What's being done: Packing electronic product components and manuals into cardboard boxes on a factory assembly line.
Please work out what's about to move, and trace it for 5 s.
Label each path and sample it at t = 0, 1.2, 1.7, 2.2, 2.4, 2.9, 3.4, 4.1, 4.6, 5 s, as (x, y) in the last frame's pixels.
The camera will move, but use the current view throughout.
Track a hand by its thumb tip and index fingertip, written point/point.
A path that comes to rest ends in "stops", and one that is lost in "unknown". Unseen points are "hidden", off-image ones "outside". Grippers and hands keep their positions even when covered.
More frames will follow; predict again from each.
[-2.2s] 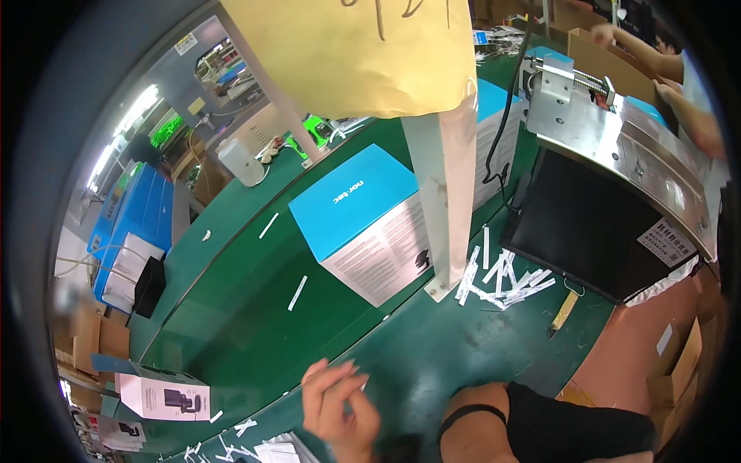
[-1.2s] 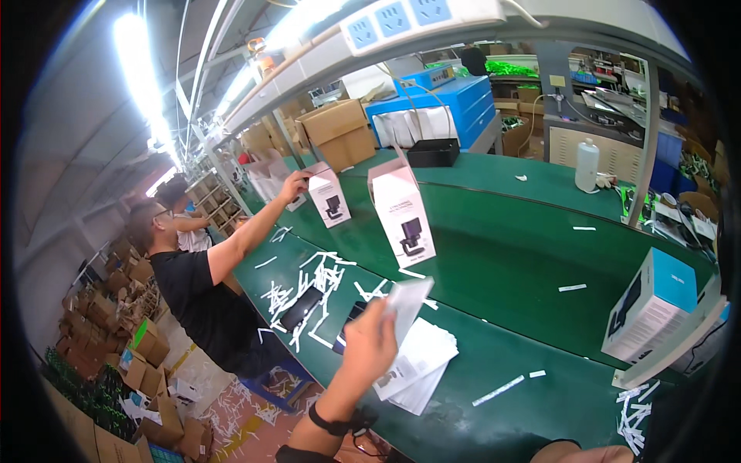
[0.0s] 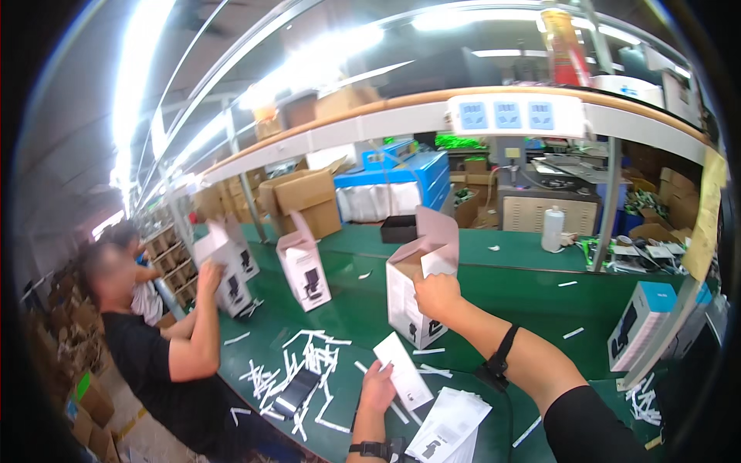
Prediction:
white product box with blue lid: (417, 301) (570, 308) (575, 311) (572, 315) (585, 310) (583, 313) (584, 325) (605, 312) (596, 309) (590, 325)
left hand: (391, 365)/(392, 355) (555, 281)/(557, 259) (560, 298)/(550, 272) (564, 301)/(553, 270) (569, 291)/(563, 275) (571, 302)/(574, 291) (563, 292)/(571, 285) (586, 291)/(585, 276) (596, 334)/(594, 283) (572, 293)/(558, 269)
right hand: (420, 298)/(424, 283) (584, 321)/(591, 318) (593, 310)/(603, 288) (594, 308)/(595, 295) (605, 301)/(606, 279) (603, 302)/(599, 291) (609, 291)/(603, 285) (622, 294)/(627, 272) (621, 308)/(611, 279) (593, 302)/(607, 288)

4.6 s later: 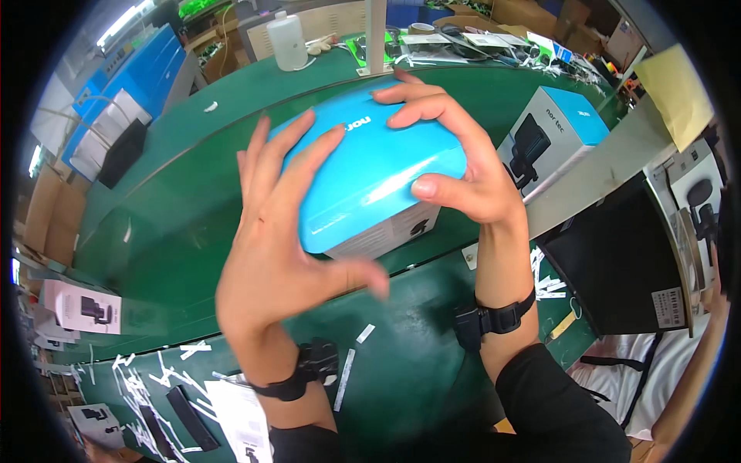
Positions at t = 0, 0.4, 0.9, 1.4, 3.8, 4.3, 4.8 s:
white product box with blue lid: (376, 179) (416, 208) (435, 203) (442, 190) (506, 191) stops
left hand: (387, 254)/(338, 139) (291, 180)/(250, 135) (390, 205)/(378, 178) (426, 216)/(415, 199) unknown
right hand: (435, 206)/(392, 112) (349, 184)/(382, 138) (438, 193)/(448, 182) (479, 224)/(480, 198) unknown

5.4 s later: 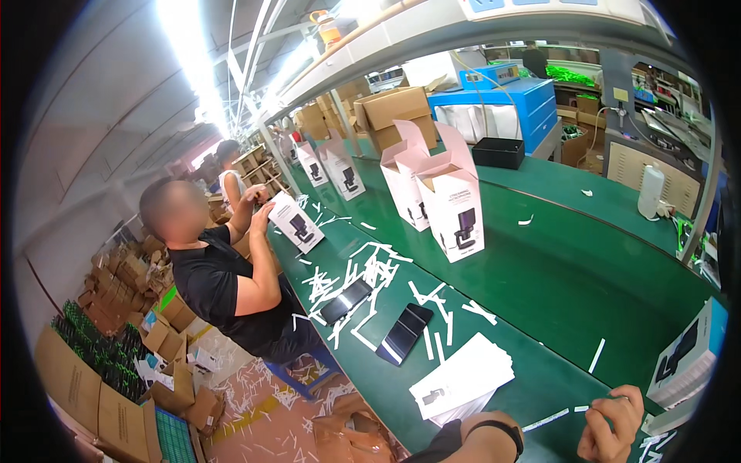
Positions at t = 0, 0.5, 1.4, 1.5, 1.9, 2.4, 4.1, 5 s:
white product box with blue lid: (453, 211) (453, 211) (453, 211) (453, 211) (453, 211) (453, 211) (453, 211) (597, 309)
white folded paper manual: (461, 376) (461, 376) (461, 376) (461, 376) (461, 376) (461, 376) (604, 236) (617, 230)
right hand: (600, 411)/(594, 410) (537, 432)/(538, 422) (547, 414)/(542, 412) (546, 413)/(541, 411) (539, 406)/(538, 406) (567, 376)/(568, 372) (627, 315)/(677, 276) (635, 317)/(662, 294)

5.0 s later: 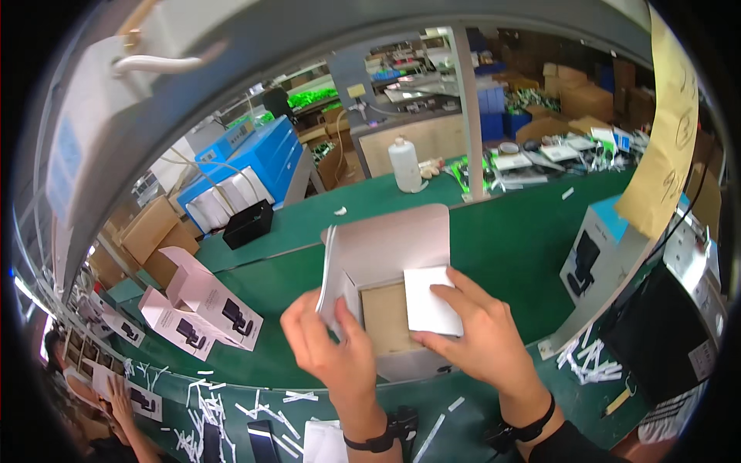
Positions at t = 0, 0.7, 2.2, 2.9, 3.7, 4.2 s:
white product box with blue lid: (399, 318) (412, 329) (436, 307) (437, 314) (461, 308) (485, 292)
left hand: (335, 307)/(322, 289) (368, 295)/(337, 264) (409, 327)/(400, 301) (435, 342)/(411, 316) (487, 349)/(464, 345) (498, 319)/(487, 320)
right hand: (420, 336)/(442, 288) (454, 318)/(458, 279) (455, 315)/(456, 281) (458, 319)/(470, 299) (500, 353)/(514, 319) (528, 306)/(530, 294)

